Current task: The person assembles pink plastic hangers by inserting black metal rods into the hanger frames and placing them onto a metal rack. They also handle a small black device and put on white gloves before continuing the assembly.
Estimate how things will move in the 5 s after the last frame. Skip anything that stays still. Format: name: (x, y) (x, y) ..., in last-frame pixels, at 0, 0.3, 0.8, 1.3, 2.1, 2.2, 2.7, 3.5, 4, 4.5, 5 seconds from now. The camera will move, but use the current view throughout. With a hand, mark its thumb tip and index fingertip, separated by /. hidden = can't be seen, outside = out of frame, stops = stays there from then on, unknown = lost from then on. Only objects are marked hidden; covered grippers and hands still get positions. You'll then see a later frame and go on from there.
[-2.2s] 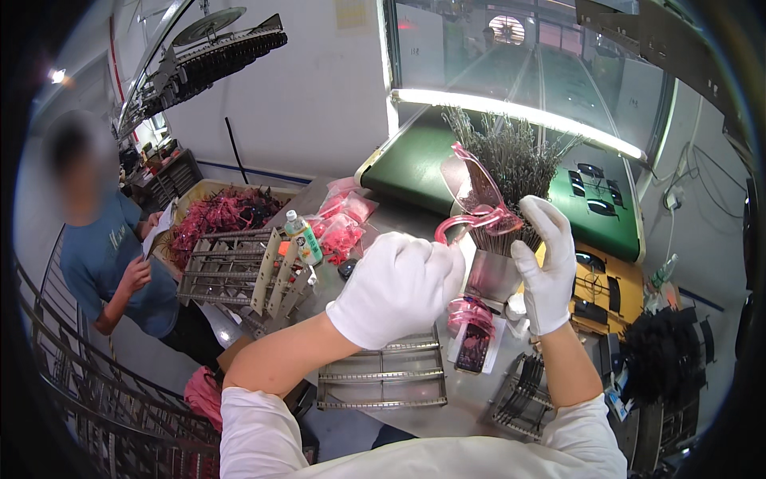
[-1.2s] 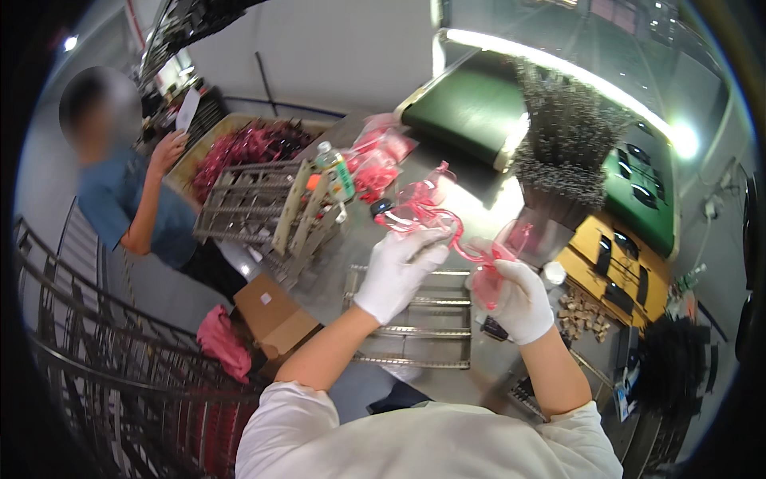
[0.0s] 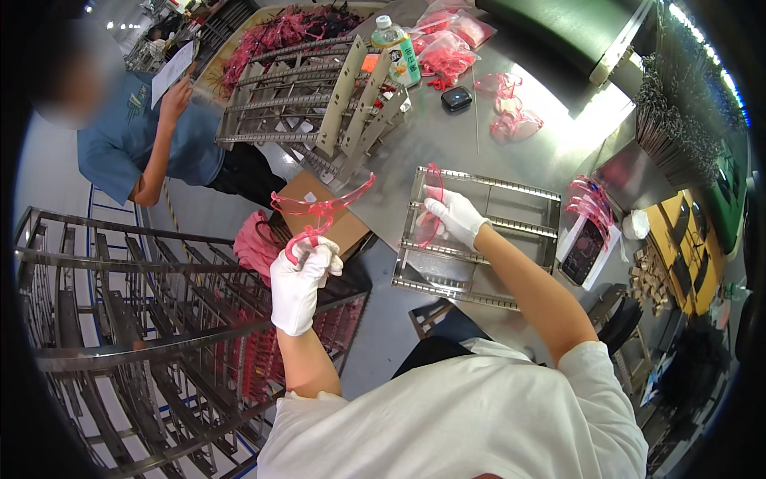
pink glasses lens with sprue: (321, 206) (334, 204) (393, 189) hidden hidden hidden hidden hidden hidden hidden hidden
pink glasses lens: (515, 126) (515, 126) (515, 126) (515, 126) (558, 123) (573, 140) (641, 201) hidden hidden hidden (691, 146)
pink glasses lens: (498, 84) (498, 84) (498, 84) (498, 84) (598, 14) (629, 18) (663, 23) hidden hidden hidden hidden
pink curved plastic sprue: (506, 104) (506, 104) (506, 104) (506, 104) (599, 75) (626, 85) (624, 109) hidden hidden hidden (719, 136)
left hand: (322, 244)/(330, 245) (332, 240)/(340, 243) (382, 199)/(381, 212) (316, 60)/(319, 45) (489, 163)/(476, 86) (535, 180)/(547, 70) (578, 170)/(619, 127) unknown
right hand: (427, 203)/(419, 196) (419, 198)/(417, 206) (431, 187)/(432, 209) (511, 144)/(512, 130) (570, 146)/(593, 113) (588, 160)/(617, 124) (648, 234)/(701, 204) unknown

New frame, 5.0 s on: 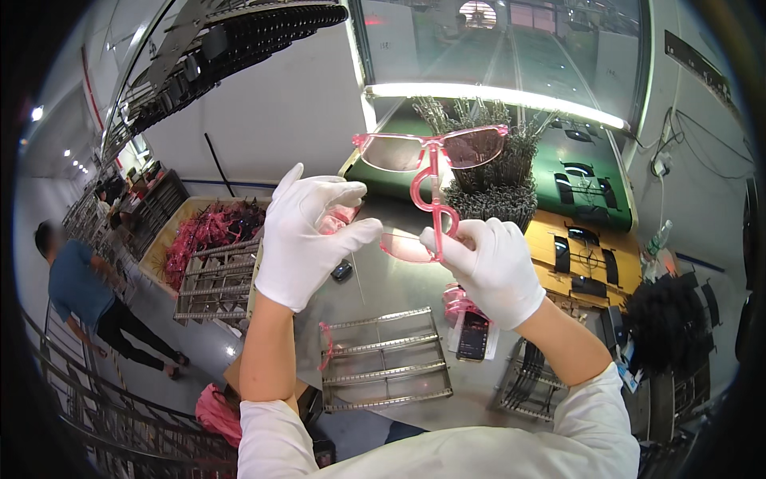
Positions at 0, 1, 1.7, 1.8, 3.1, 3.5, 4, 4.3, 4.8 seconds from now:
pink glasses lens: (389, 237) (402, 336) (338, 350) stops
pink glasses lens: (431, 148) (328, 303) (277, 333) (283, 333) (344, 346) stops
pink curved plastic sprue: (433, 206) (338, 313) (270, 350) (275, 350) hidden hidden hidden hidden hidden
pink glasses lens: hidden hidden hidden hidden hidden hidden (455, 301) (395, 340) (354, 344)
left hand: (371, 225)/(355, 192) (346, 314)/(353, 328) (280, 358)/(285, 362) (285, 360)/(291, 363) (283, 293)/(279, 277) (349, 354)/(343, 325) (342, 349)/(333, 321) (344, 354)/(337, 326) (338, 351)/(334, 326)
right hand: (458, 259)/(429, 233) (401, 320)/(396, 306) (336, 347)/(338, 345) (328, 344)/(333, 352) (340, 335)/(340, 351) (390, 326)/(398, 330) (474, 310)/(475, 307) (395, 335)/(406, 341) (355, 340)/(370, 346)

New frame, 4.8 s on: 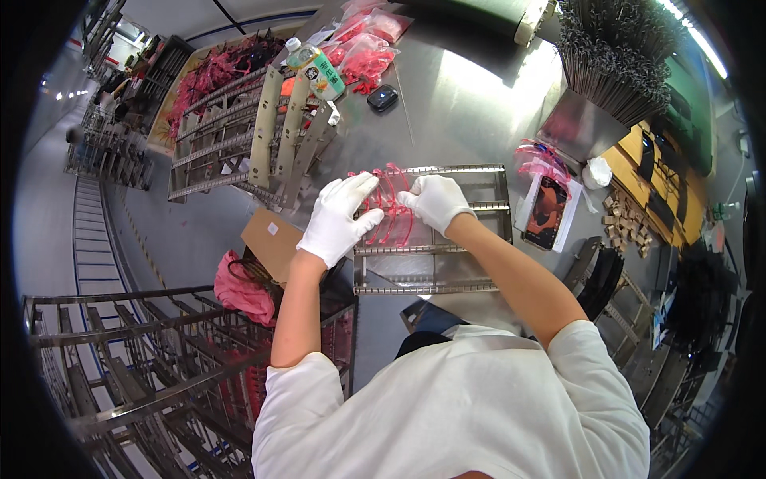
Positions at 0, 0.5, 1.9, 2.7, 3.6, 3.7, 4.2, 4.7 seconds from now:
pink glasses lens: (401, 206) (402, 207) (429, 208) hidden (418, 209) (418, 209) hidden hidden
black cross-and-ring lens sprue: hidden hidden hidden (694, 140) (703, 139) (702, 144) (690, 278) (674, 289)
dark visor lens: hidden hidden hidden hidden hidden hidden (663, 334) (636, 311)
dark visor lens: hidden hidden hidden hidden hidden hidden (659, 169) (685, 167)
dark visor lens: hidden hidden hidden hidden hidden hidden (602, 285) (583, 298)
left hand: (379, 215)/(374, 179) (385, 209)/(381, 172) (405, 228)/(395, 173) (439, 229)/(438, 167) (546, 291)/(550, 252) (545, 290)/(548, 251) (685, 276)/(690, 236) (673, 281)/(690, 253)
right hand: (400, 198)/(418, 205) (404, 197)/(419, 201) (429, 208)/(437, 210) (612, 184)/(612, 185) (690, 179)/(689, 154) (692, 190)/(695, 164) (652, 334)/(673, 308) (624, 326)/(635, 286)

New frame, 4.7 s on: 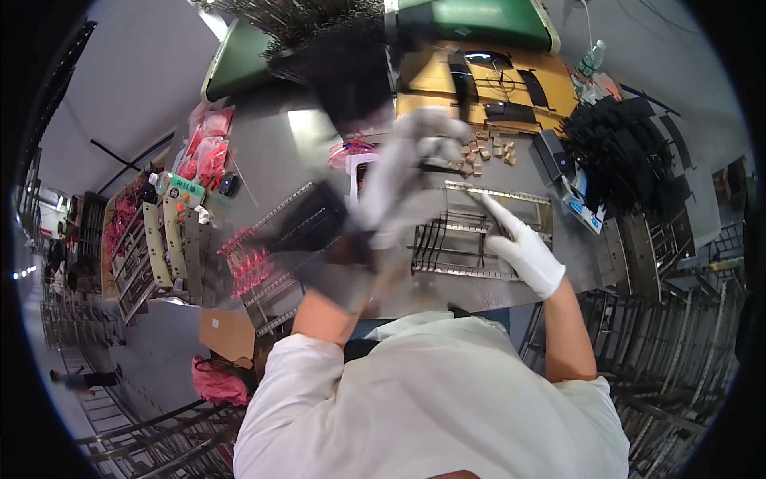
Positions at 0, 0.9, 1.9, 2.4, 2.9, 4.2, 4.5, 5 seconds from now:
black cross-and-ring lens sprue: (413, 168) (284, 198) (298, 213) (317, 215) (310, 259) (340, 245) (357, 287) hidden
dark visor lens: (488, 216) (457, 223) (448, 227) stops
dark visor lens: (455, 78) (325, 124) (474, 215) (458, 221) (454, 227) stops
dark visor lens: (341, 72) (194, 125) (272, 114) (298, 123) (482, 194) hidden hidden (462, 226)
dark visor lens: (317, 245) (212, 292) (191, 239) (211, 236) (235, 183) (264, 193) (371, 233) (493, 214)
left hand: (443, 159)/(452, 119) (287, 237)/(258, 145) (255, 232)/(306, 165) (279, 223)/(333, 176) (233, 241)/(334, 272) (296, 217)/(369, 259) (383, 277)/(381, 311) (96, 231)/(112, 191)
right hand: (492, 237)/(484, 194) (449, 223)/(460, 203) (470, 212)/(458, 229) (450, 216)/(478, 185) (478, 215)/(465, 218) (439, 218)/(450, 167) (398, 262)/(364, 213) (502, 209)/(483, 241)

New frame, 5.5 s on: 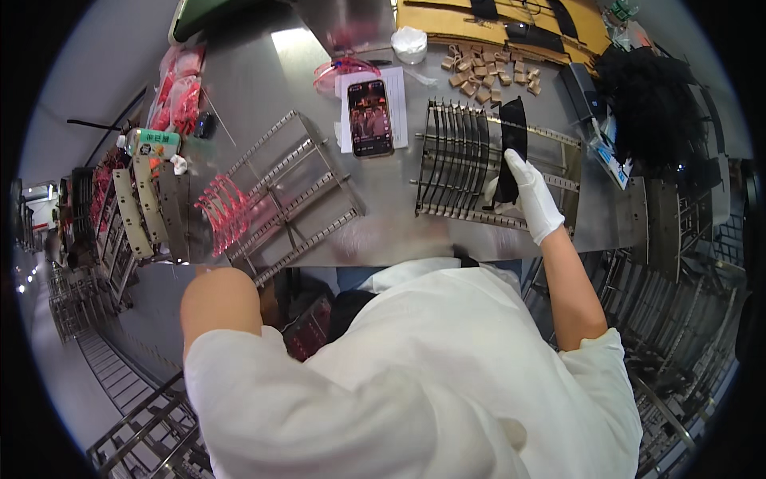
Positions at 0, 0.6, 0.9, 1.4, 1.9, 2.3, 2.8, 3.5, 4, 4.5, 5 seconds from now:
dark visor lens: (511, 150) (507, 159) (496, 154) hidden hidden hidden hidden (487, 166) stops
black cross-and-ring lens sprue: (524, 3) (524, 3) (524, 3) (524, 3) outside (597, 50) (612, 150) (229, 107) (443, 140) (232, 137) (260, 129)
dark visor lens: hidden hidden hidden hidden hidden hidden hidden outside (517, 47) (524, 157) (503, 159)
dark visor lens: hidden hidden hidden hidden hidden hidden (588, 267) (132, 306) (205, 225) (101, 219) (111, 197)
left hand: (481, 402)/(432, 420) (427, 227)/(423, 209) (459, 154)/(453, 123) (519, 197)/(514, 130) (532, 209)/(535, 133) (542, 138)/(516, 60) (604, 185)/(658, 149) (232, 162)/(193, 12) (436, 184)/(468, 35) (156, 167)/(246, 41) (183, 142)/(290, 37)
right hand: (507, 150)/(489, 169) (500, 161)/(489, 170) (481, 165)/(508, 140) (536, 66)/(531, 38) (552, 43)/(538, 15) (617, 187)/(622, 134) (556, 158)/(541, 141) (495, 158)/(490, 154) (468, 135)/(499, 50) (528, 145)/(508, 182) (488, 155)/(523, 127)

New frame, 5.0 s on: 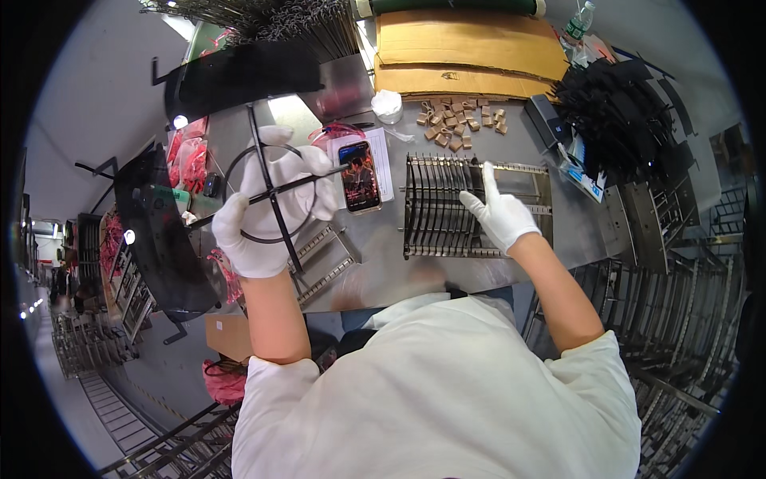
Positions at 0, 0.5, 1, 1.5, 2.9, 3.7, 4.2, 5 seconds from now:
black cross-and-ring lens sprue: (270, 192) (347, 274) (279, 253) (299, 255) hidden hidden hidden hidden
dark visor lens: (243, 78) (463, 197) (489, 201) hidden (482, 198) hidden hidden hidden
dark visor lens: (162, 234) (278, 188) (198, 178) (228, 183) (489, 197) hidden hidden hidden
black cross-and-ring lens sprue: hidden hidden hidden hidden hidden outside (475, 3) (370, 108)
dark visor lens: hidden hidden hidden hidden hidden (478, 10) (513, 28) (506, 161)
left hand: (220, 200)/(287, 121) (314, 264)/(397, 265) (203, 221)/(316, 231) (246, 212)/(340, 243) (392, 181)/(390, 151) (485, 218)/(475, 163) (483, 217)/(475, 159) (440, 128)/(399, 34)
right hand: (462, 196)/(492, 166) (455, 228)/(444, 174) (485, 190)/(471, 206) (463, 214)/(478, 159) (480, 200)/(497, 177) (498, 54)/(499, 55) (524, 36)/(526, 42) (498, 181)/(486, 135)

